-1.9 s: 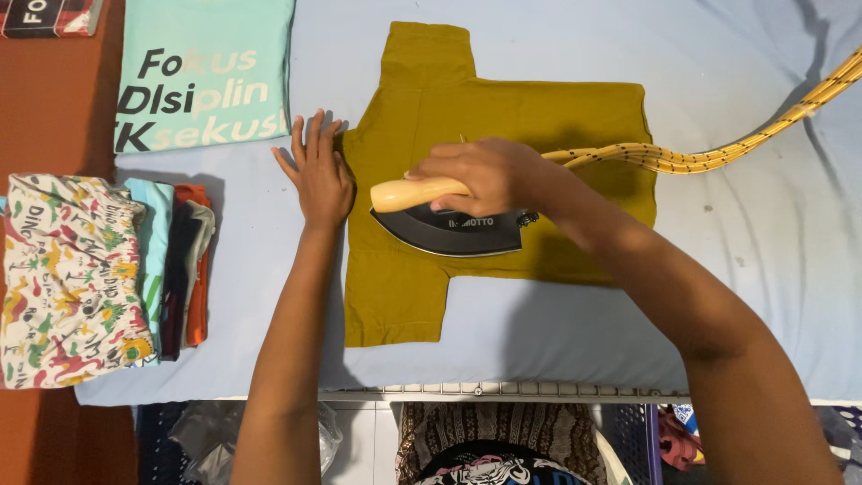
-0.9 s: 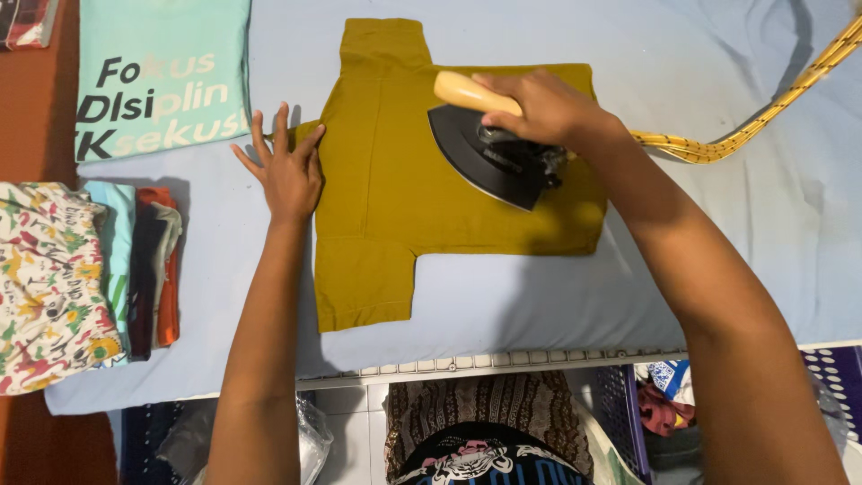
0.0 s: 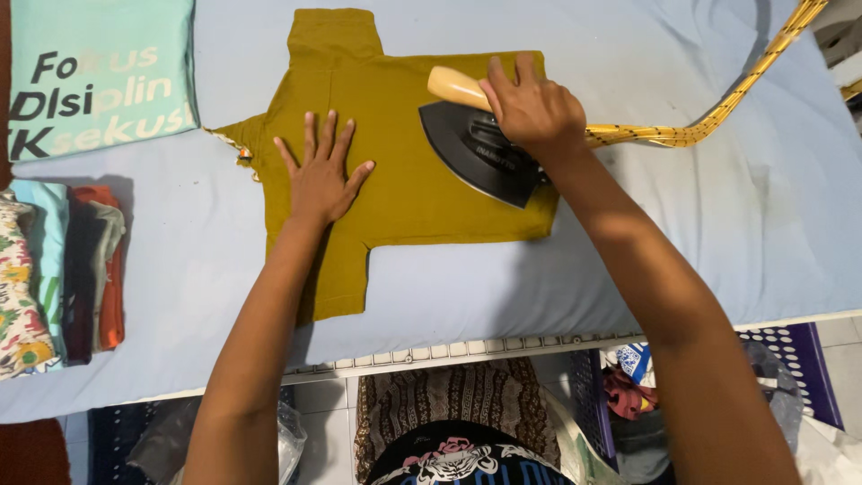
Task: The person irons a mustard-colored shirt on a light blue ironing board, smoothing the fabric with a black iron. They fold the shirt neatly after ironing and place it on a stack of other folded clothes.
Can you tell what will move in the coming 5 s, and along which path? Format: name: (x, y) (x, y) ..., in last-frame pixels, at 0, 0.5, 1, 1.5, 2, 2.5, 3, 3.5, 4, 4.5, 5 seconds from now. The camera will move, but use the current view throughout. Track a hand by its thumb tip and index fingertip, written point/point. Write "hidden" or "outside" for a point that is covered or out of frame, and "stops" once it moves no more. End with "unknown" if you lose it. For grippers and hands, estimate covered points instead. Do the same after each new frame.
mustard shirt: (397, 155) (404, 149) (397, 159) (385, 138) (392, 140) (393, 162) (399, 159) (382, 132) (388, 123) (397, 125) (407, 189)
black iron with wooden handle: (485, 141) (531, 108) (517, 223) (380, 215) (397, 219) (602, 183) (639, 168) stops
left hand: (370, 160)/(348, 115) (370, 162)/(348, 120) (328, 227)/(309, 173) (288, 273)/(251, 211) (284, 272)/(261, 216) (266, 279)/(288, 255) (264, 302)/(296, 274) (227, 170)/(246, 154) (256, 137)/(211, 112) (274, 189)/(246, 199) (282, 242)/(237, 228)
right hand: (491, 76)/(506, 59) (539, 44)/(553, 47) (515, 217)/(534, 190) (356, 203)/(384, 167) (366, 195)/(388, 167) (603, 154)/(646, 155) (514, 250)/(514, 231) (511, 164)/(512, 156) (510, 164)/(524, 117) (537, 183)/(538, 177) (541, 258)/(554, 240)

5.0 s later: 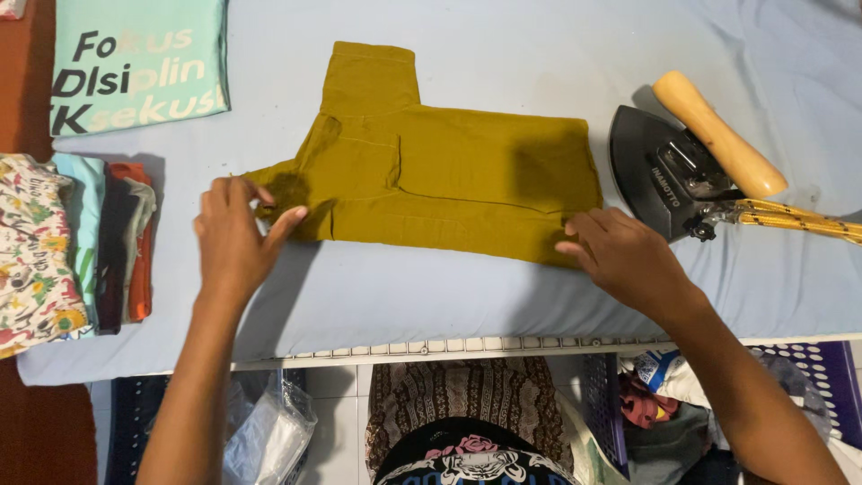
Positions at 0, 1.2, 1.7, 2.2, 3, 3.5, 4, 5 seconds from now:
mustard shirt: (431, 175) (418, 159) (411, 161) (434, 191) (423, 197) (429, 199) (427, 194) (429, 205)
left hand: (310, 220)/(270, 205) (300, 188)/(311, 170) (323, 186)/(329, 176) (379, 93)/(414, 62) (328, 222)/(332, 199) (379, 199)/(388, 162) (291, 239)/(316, 214) (360, 194)/(352, 150)
right hand: (561, 250)/(576, 233) (373, 189)/(370, 175) (362, 227)/(365, 210) (553, 139)/(544, 119) (567, 204)/(564, 191) (522, 232)/(515, 178) (379, 244)/(367, 234) (418, 232)/(405, 173)

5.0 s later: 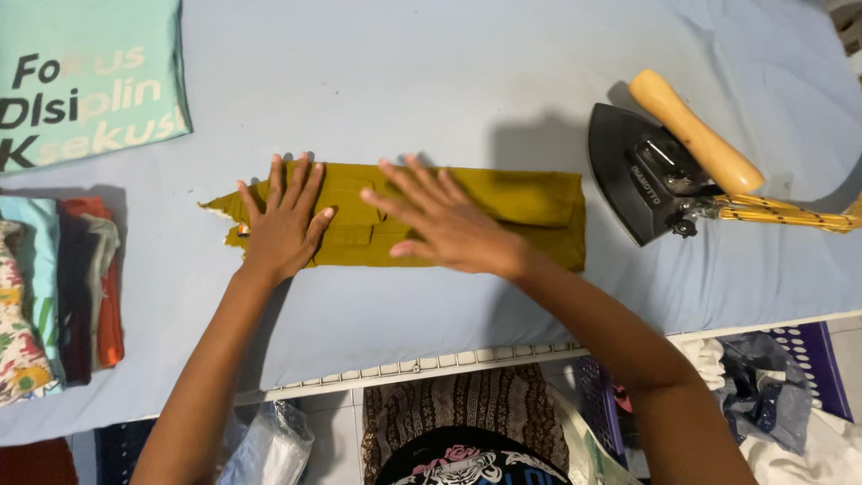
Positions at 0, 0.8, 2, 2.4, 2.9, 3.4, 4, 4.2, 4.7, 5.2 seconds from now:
mustard shirt: (411, 216) (410, 217) (403, 214) (403, 215) (407, 213) (403, 217) (397, 234) (398, 238) (393, 217) (384, 213)
black iron with wooden handle: (660, 164) (596, 169) (521, 216) (556, 205) (547, 207) (505, 207) (411, 187) (420, 196) (478, 234) (461, 225)
left hand: (337, 210)/(323, 163) (382, 175)/(379, 134) (341, 199)/(333, 160) (339, 200)/(331, 162) (344, 196)/(336, 158) (342, 201)/(334, 161) (342, 202)/(330, 160) (343, 203)/(332, 162) (344, 201)/(331, 161) (349, 209)/(349, 177)
right hand: (402, 247)/(383, 186) (630, 159)/(638, 118) (528, 194)/(533, 162) (568, 187)/(606, 157) (554, 188)/(551, 157) (504, 195)/(501, 162) (387, 165)/(391, 140) (400, 175)/(404, 155) (474, 233)/(463, 208) (446, 213)/(460, 170)

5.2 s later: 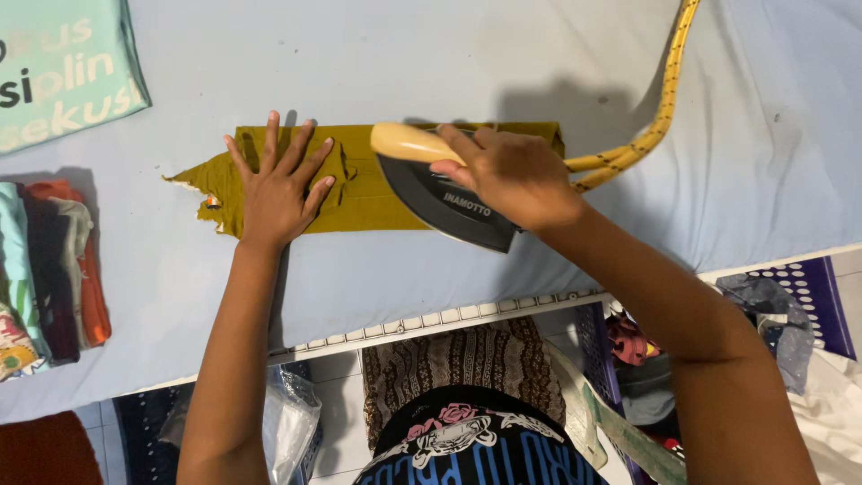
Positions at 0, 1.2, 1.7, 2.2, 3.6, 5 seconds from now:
mustard shirt: (370, 179) (398, 185) (381, 183) (308, 202) (458, 138) (413, 141)
black iron with wooden handle: (451, 189) (655, 110) (719, 135) (719, 135) (729, 139) (502, 126)
left hand: (333, 176)/(331, 142) (584, 210)/(547, 144) (477, 113)/(481, 67) (217, 179)/(211, 142) (520, 121)/(514, 64) (368, 126)/(347, 87)
right hand: (435, 176)/(448, 130) (672, 67)/(709, 45) (595, 141)/(612, 99) (414, 204)/(407, 149) (727, 107)/(772, 71) (508, 95)/(491, 35)

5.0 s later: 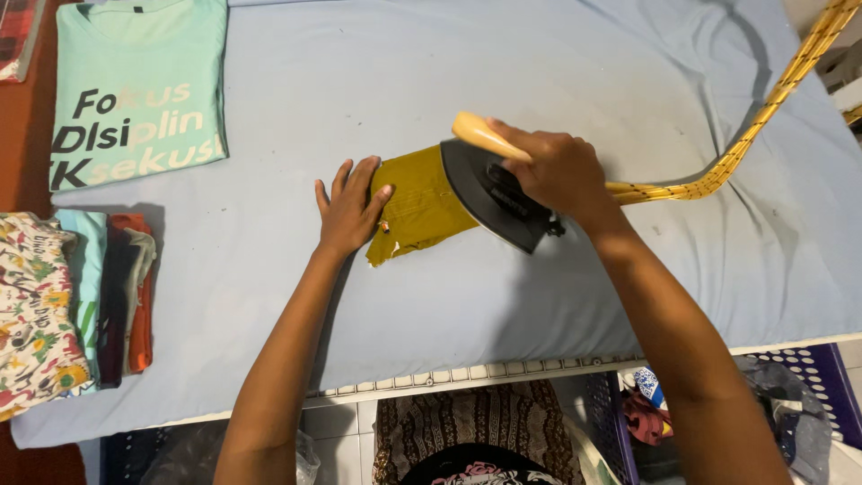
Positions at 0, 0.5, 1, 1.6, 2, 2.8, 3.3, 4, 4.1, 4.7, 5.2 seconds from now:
mustard shirt: (428, 197) (414, 198) (403, 219) (449, 169) (432, 190) (456, 186) (462, 185) (473, 186) (471, 191) (461, 174) (530, 97)
black iron with wooden handle: (501, 186) (461, 194) (430, 186) (450, 228) (481, 229) (581, 224) (563, 165) (610, 207) (632, 210) (687, 192) (687, 192)
left hand: (392, 190)/(378, 160) (381, 174)/(374, 183) (328, 162)/(335, 146) (351, 168)/(328, 152) (389, 197)/(398, 166) (478, 202)/(478, 160) (477, 208)/(471, 163) (476, 181)/(453, 160) (486, 153)/(470, 133) (473, 101)/(468, 94) (453, 144)/(461, 133)
right hand: (509, 168)/(495, 123) (469, 175)/(443, 135) (425, 164)/(405, 116) (458, 207)/(429, 156) (501, 219)/(473, 164) (595, 217)/(588, 167) (567, 145)/(555, 99) (609, 187)/(607, 132) (635, 192)/(637, 136) (520, 151)/(529, 137) (545, 156)/(541, 153)

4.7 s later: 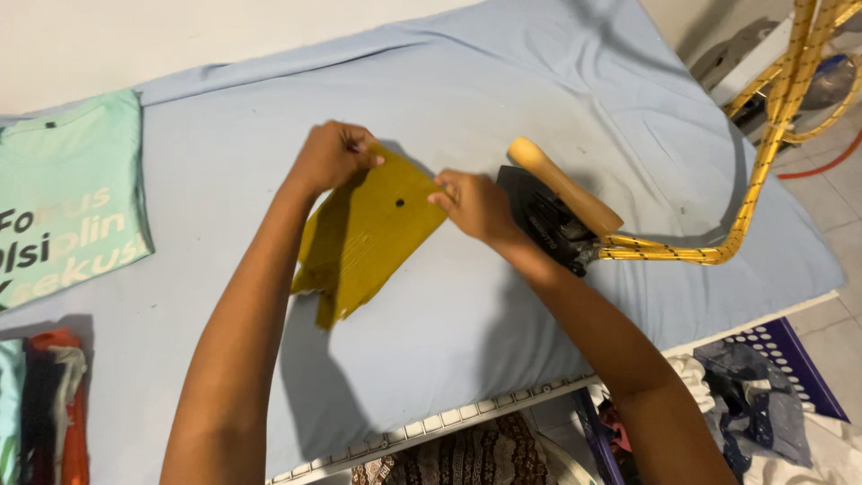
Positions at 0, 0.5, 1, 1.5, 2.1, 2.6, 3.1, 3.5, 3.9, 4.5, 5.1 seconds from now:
mustard shirt: (368, 232) (404, 154) (415, 219) (414, 220) (394, 226) (397, 225) (408, 216) (409, 212) (406, 204) (409, 210) (403, 213)
black iron with wooden handle: (555, 213) (555, 213) (543, 222) (536, 228) (427, 224) (434, 267) (457, 218) (497, 268) (451, 286) (378, 216) (417, 310)
left hand: (377, 160)/(371, 155) (358, 205)/(361, 193) (377, 218)/(379, 206) (409, 201)/(400, 174) (377, 186)/(370, 161) (373, 184)/(373, 165) (394, 225)/(366, 191) (387, 244)/(365, 212) (375, 238)/(366, 252) (339, 229)/(340, 221) (353, 228)/(355, 209)
right hand: (428, 198)/(436, 183) (447, 199)/(441, 198) (523, 190)/(528, 161) (551, 218)/(574, 194) (452, 211)/(461, 171) (465, 255)/(461, 218) (476, 202)/(489, 180) (516, 243)/(524, 225) (476, 266)/(463, 214) (400, 188)/(375, 153) (448, 289)/(406, 248)

